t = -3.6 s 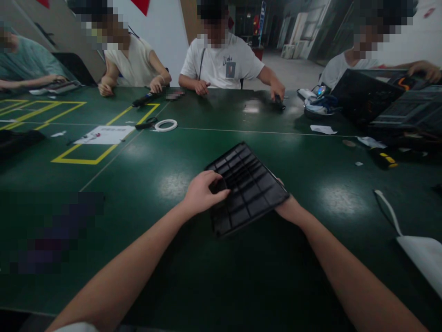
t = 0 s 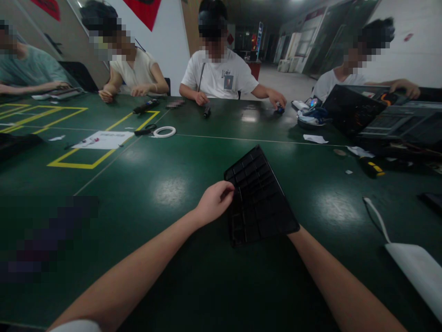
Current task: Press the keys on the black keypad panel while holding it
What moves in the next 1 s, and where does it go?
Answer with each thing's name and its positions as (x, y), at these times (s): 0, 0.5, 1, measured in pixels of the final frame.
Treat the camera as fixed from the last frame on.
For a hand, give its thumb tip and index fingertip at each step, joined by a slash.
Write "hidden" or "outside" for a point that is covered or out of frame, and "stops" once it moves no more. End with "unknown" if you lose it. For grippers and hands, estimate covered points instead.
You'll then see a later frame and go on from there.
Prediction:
black gridded plastic panel: (260, 196) (260, 198) (216, 171)
left hand: (232, 193)/(234, 192) (240, 205)/(237, 188) (209, 177)/(203, 171)

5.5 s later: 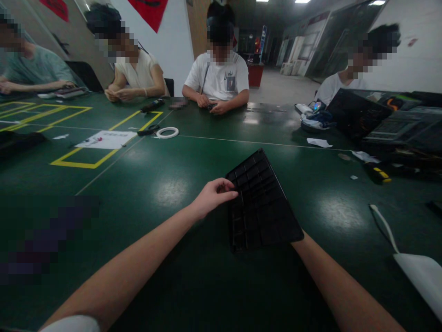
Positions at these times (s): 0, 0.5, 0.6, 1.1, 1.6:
black gridded plastic panel: (262, 201) (262, 202) (262, 202) (212, 168) (168, 166)
small black key fob: hidden hidden hidden (289, 180) (306, 185)
left hand: (237, 194)/(233, 189) (245, 215)/(243, 191) (245, 210)/(242, 193) (205, 174)/(199, 169) (175, 170)/(161, 176)

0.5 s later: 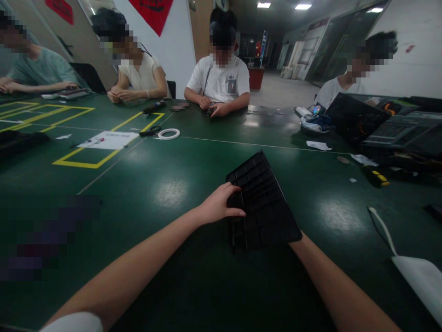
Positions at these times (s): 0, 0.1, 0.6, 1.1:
black gridded plastic panel: (262, 203) (262, 203) (213, 169) (169, 167)
small black key fob: hidden hidden (288, 182) (305, 187)
left hand: (245, 216)/(243, 192) (245, 211)/(242, 194) (206, 175)/(200, 170) (176, 171)/(163, 176)

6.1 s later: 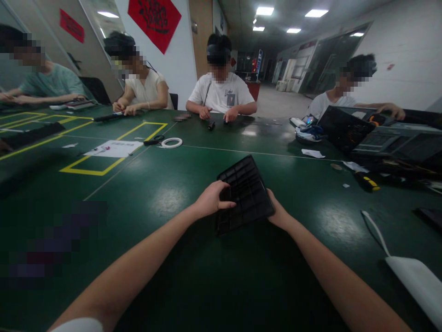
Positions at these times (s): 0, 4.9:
left hand: (233, 204)/(229, 188) (227, 193)/(223, 186)
right hand: (261, 204)/(255, 191) (269, 201)/(266, 190)

